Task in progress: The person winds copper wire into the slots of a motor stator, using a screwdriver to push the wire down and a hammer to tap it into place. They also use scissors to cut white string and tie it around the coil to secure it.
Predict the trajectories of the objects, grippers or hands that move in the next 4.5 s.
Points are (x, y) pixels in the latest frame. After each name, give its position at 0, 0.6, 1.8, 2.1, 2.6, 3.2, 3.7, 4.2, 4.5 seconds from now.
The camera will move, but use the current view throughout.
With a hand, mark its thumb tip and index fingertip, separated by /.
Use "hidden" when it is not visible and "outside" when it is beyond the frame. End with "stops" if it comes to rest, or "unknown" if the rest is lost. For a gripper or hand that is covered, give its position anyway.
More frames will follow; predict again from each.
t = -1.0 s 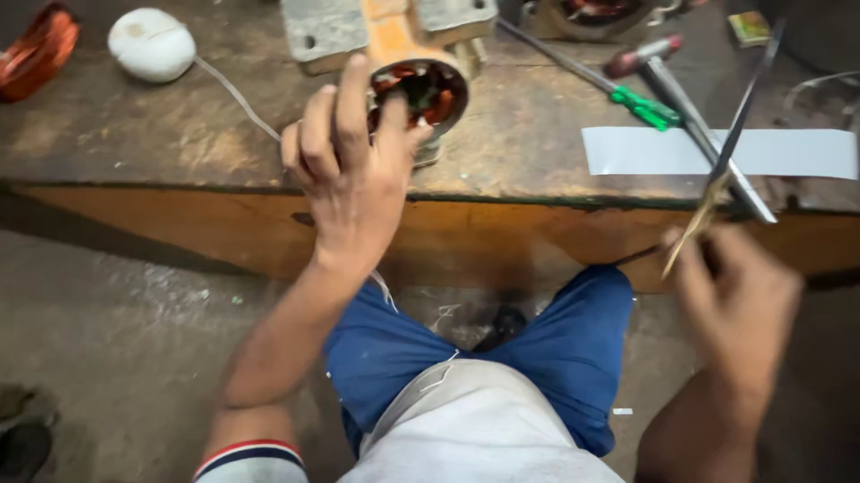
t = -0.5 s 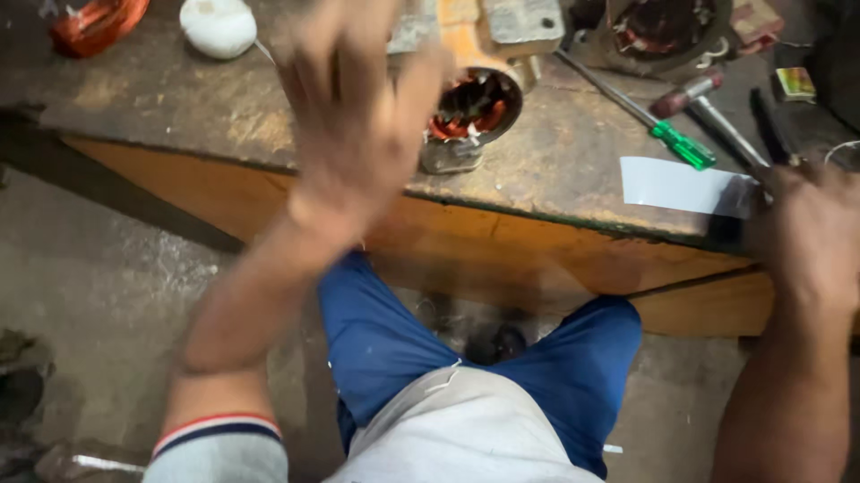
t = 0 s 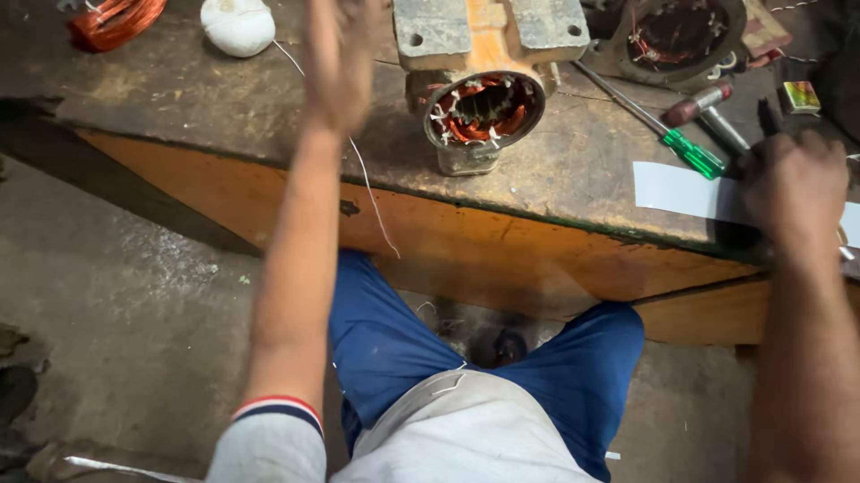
motor stator housing with orange stripe and copper windings: (481, 74) (456, 63) (480, 77) (480, 77) (479, 78) (475, 71) (472, 73) (486, 66) (477, 57)
red-tipped hammer with metal handle: (728, 136) (790, 202) (505, 173) (514, 178) (525, 191) (537, 154) (554, 155) (536, 164) (522, 162)
scissors with brass handles: (771, 123) (785, 149) stops
left hand: (377, 44)/outside (443, 148)/(346, 31) (473, 161)/(387, 52) (472, 154)/(385, 52) (473, 146)/(392, 51) (471, 135)/(390, 58) (467, 136)/(394, 65) (463, 144)/(400, 61) (447, 139)/(404, 52)
right hand: (758, 168)/(766, 164) (786, 191)/(784, 155) (521, 226)/(529, 197) (522, 210)/(527, 171) (547, 239)/(542, 206) (557, 193)/(524, 176) (581, 198)/(550, 174) (547, 206)/(542, 166) (543, 209)/(546, 176)

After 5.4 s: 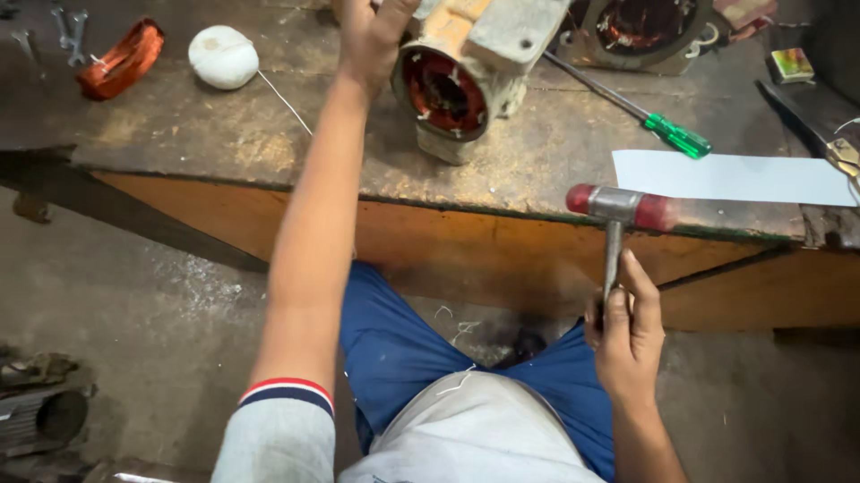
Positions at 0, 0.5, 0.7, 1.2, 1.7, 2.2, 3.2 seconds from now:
motor stator housing with orange stripe and copper windings: (464, 60) (450, 75) (447, 72) (446, 77) (437, 75) stops
red-tipped hammer with metal handle: (613, 252) (566, 169) (553, 162) (476, 175) (466, 176) (548, 160) (508, 158)
left hand: outside/(409, 5) (464, 176)/(381, 54) (460, 158)/(380, 63) (458, 152)/(374, 64) (451, 147)/(364, 63) (434, 134)/(359, 65) (430, 134)/(366, 61)
right hand: (613, 294)/(628, 254) (564, 227)/(575, 188) (547, 214)/(557, 177) (485, 216)/(486, 177) (493, 224)/(499, 187) (556, 193)/(531, 159) (547, 211)/(532, 171)

